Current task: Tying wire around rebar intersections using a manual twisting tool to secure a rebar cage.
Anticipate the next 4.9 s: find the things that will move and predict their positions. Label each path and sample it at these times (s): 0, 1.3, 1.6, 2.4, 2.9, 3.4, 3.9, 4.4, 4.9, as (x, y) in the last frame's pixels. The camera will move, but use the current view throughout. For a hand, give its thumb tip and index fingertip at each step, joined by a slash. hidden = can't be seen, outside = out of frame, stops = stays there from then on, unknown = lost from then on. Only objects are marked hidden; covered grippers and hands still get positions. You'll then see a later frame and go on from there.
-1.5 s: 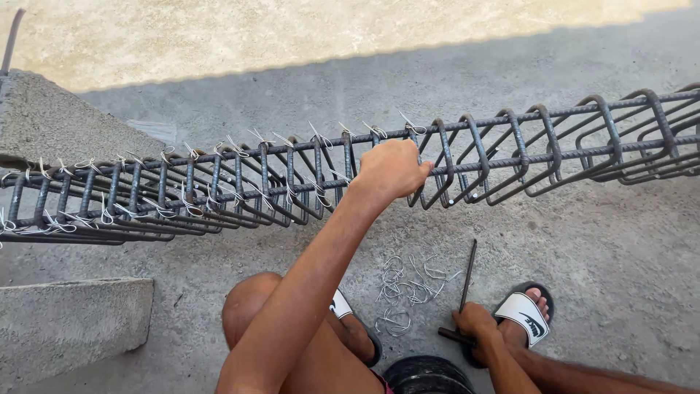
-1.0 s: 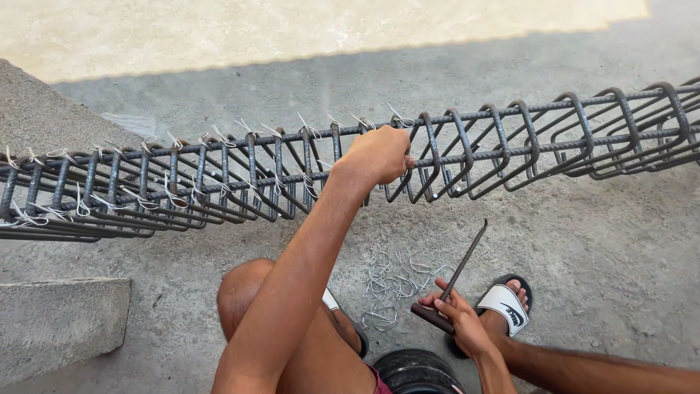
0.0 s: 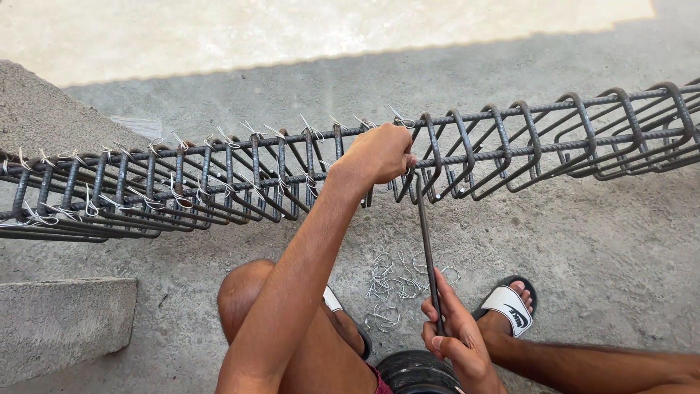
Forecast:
T-handled metal hook twisting tool: (428, 254) (431, 261) (444, 261) (459, 258) (436, 265) (464, 250) (471, 255) (440, 234) (409, 232)
left hand: (416, 162)/(400, 167) (413, 164)/(397, 171) (420, 166)/(399, 172) (400, 162)/(401, 169) (408, 160)/(400, 168) (412, 159)/(401, 166) (405, 160)/(399, 166) (397, 160)/(389, 170) (389, 167)/(387, 172)
right hand: (439, 344)/(430, 273) (475, 369)/(438, 290) (497, 361)/(451, 284) (566, 335)/(487, 291) (495, 373)/(452, 301) (494, 376)/(497, 287) (525, 351)/(494, 288) (485, 268)/(462, 258) (406, 245)/(406, 252)

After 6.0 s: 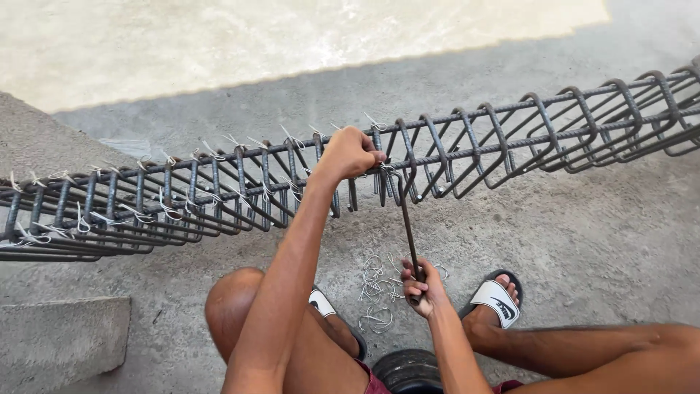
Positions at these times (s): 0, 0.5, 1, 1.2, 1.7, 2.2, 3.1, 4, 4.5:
T-handled metal hook twisting tool: (409, 233) (439, 241) (432, 252) (441, 248) (438, 246) (419, 148) (399, 152) (410, 156) (406, 158)
left hand: (382, 159)/(378, 164) (391, 163)/(383, 165) (395, 161)/(386, 167) (399, 160)/(386, 165) (389, 134)/(381, 139) (383, 164)/(381, 145) (368, 159)/(372, 151) (405, 186)/(404, 186) (400, 189)/(399, 189)
right hand: (415, 258)/(404, 258) (473, 296)/(473, 281) (467, 358)/(446, 306) (462, 338)/(449, 303) (488, 316)/(482, 304) (437, 183)/(443, 159) (419, 186)/(417, 170) (426, 217)/(424, 179) (420, 221)/(415, 179)

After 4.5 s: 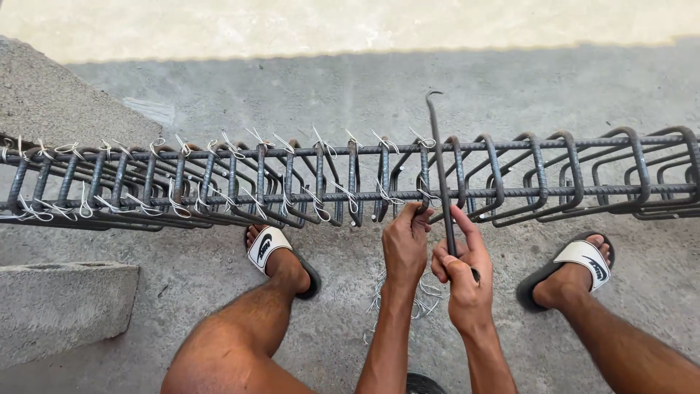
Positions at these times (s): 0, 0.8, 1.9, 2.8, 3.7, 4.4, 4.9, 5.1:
T-handled metal hook twisting tool: (443, 184) (437, 189) (417, 191) (546, 256) (493, 263) (487, 266) (498, 310) (492, 312)
left hand: (430, 212)/(429, 211) (432, 215)/(427, 211) (437, 224)/(430, 212) (409, 244)/(396, 229) (417, 218)/(415, 213) (419, 219)/(415, 214) (416, 285)/(414, 281) (425, 304)/(432, 290)
right hand: (447, 261)/(450, 209) (444, 259)/(444, 213) (422, 265)/(424, 218) (535, 346)/(546, 289) (488, 343)/(497, 292) (479, 342)/(491, 290) outside/(512, 341) (498, 379)/(502, 341)

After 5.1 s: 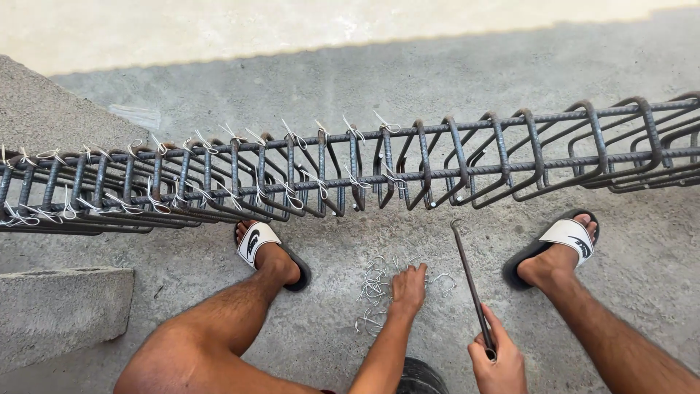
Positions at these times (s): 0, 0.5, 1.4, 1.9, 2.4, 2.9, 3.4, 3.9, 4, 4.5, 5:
T-handled metal hook twisting tool: (471, 285) (457, 299) (493, 258) (428, 171) (434, 166) (413, 175) (436, 166) (433, 171) (437, 171) (432, 172) (551, 297)
left hand: (413, 285)/(420, 271) (408, 277)/(408, 274) (418, 199)/(408, 194) (422, 186)/(417, 188) (420, 185)/(416, 187) (422, 186)/(416, 195) (418, 193)/(416, 194) (420, 195)/(418, 196) (422, 195)/(418, 199) (421, 195)/(417, 197) (418, 264)/(417, 263)
right hand: (477, 348)/(482, 313) (419, 335)/(461, 320) (475, 346)/(487, 291) (429, 245)/(427, 198) (433, 241)/(434, 197) (419, 245)/(412, 201) (430, 248)/(433, 195) (428, 250)/(433, 200) (432, 248)/(436, 200) (424, 248)/(431, 198) (498, 274)/(502, 256)

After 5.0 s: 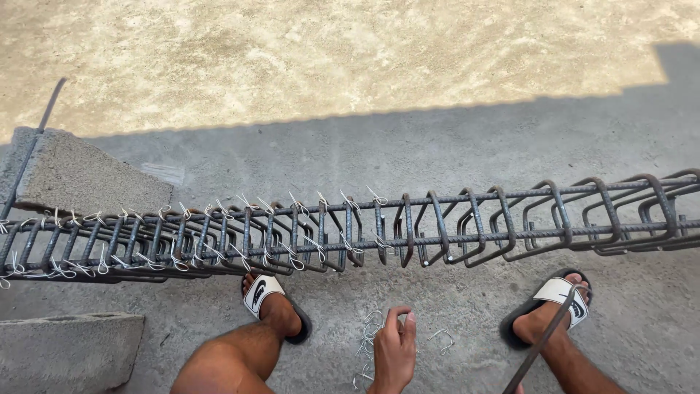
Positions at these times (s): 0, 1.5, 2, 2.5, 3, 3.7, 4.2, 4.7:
T-handled metal hook twisting tool: (539, 345) (442, 341) stops
thin silver tie wire: hidden (438, 271) (439, 294) (429, 308) (430, 271) (424, 252) (421, 235) (427, 244)
left hand: (412, 315)/(411, 312) (435, 271)/(413, 297) (437, 290)/(408, 310) (425, 309)/(403, 325) (417, 251)/(392, 283) (421, 230)/(412, 270) (414, 222)/(409, 263) (421, 213)/(422, 226)
right hand: (489, 322)/(492, 303) (447, 263)/(481, 293) (443, 290)/(470, 321) (445, 316)/(454, 336) (438, 280)/(447, 288) (435, 254)/(439, 267) (427, 233)/(438, 252) (427, 258)/(416, 271)

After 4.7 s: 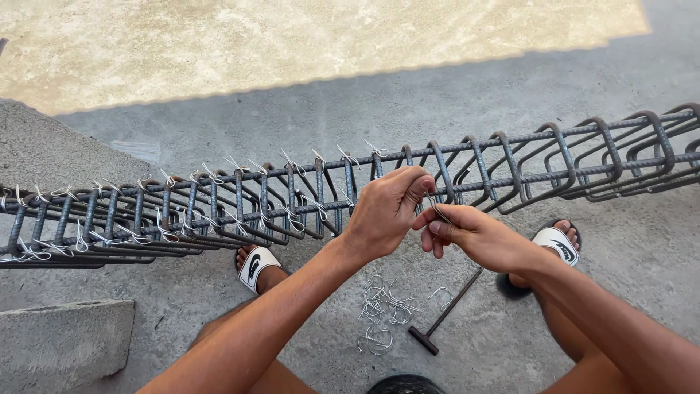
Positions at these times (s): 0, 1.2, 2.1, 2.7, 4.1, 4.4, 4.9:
thin silver tie wire: (434, 208) (442, 213) (442, 213) (444, 209) (431, 271) (443, 260) (436, 221)
left hand: (429, 174)/(429, 190) (442, 199)/(458, 219) (434, 175)/(439, 209) (443, 170)/(445, 212) (425, 241)/(430, 273) (439, 232)/(445, 259) (432, 206)/(437, 221)
right hand: (434, 224)/(422, 237) (441, 225)/(431, 240) (442, 234)/(447, 248) (446, 223)/(464, 269) (466, 306)/(437, 292) (465, 292)/(445, 281) (449, 236)/(442, 243)

